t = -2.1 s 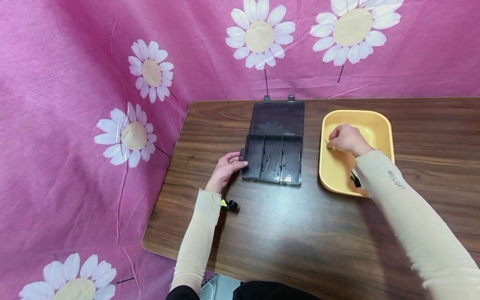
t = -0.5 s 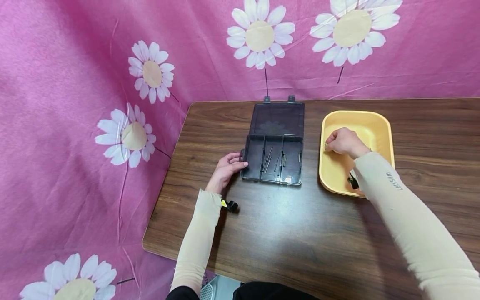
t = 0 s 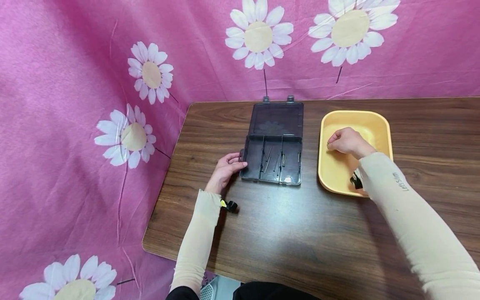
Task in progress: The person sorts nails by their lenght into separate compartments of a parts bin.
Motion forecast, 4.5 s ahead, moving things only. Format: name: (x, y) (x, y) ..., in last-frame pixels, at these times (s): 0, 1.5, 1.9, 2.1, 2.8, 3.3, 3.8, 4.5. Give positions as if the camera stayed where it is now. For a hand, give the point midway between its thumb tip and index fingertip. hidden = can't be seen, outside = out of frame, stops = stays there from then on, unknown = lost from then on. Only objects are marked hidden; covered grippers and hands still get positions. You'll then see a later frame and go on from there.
short metal nail: (328, 149) (335, 139) (334, 136) (333, 135) (325, 134) (315, 139) (306, 143) (298, 154)
right hand: (336, 146) (342, 137) (341, 134) (340, 134) (331, 133) (321, 137) (312, 144) (304, 152)

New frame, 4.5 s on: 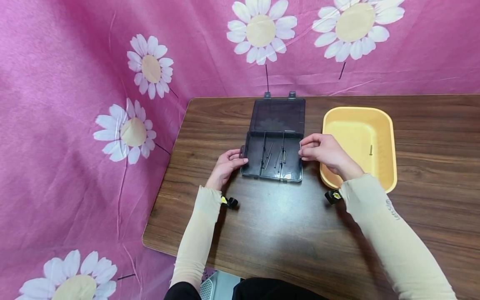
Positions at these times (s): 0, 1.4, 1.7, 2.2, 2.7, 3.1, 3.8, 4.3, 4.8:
short metal nail: (301, 151) (296, 160) stops
right hand: (307, 149) (304, 154) (307, 152) (321, 140) (354, 133) (370, 139) (378, 148) (377, 149) (367, 154)

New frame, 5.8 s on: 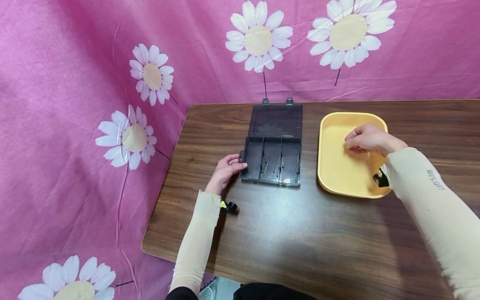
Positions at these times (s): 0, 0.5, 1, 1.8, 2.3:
short metal nail: (345, 145) (347, 139) (349, 135) (331, 132) hidden
right hand: (353, 144) (355, 139) (357, 134) (339, 132) unknown

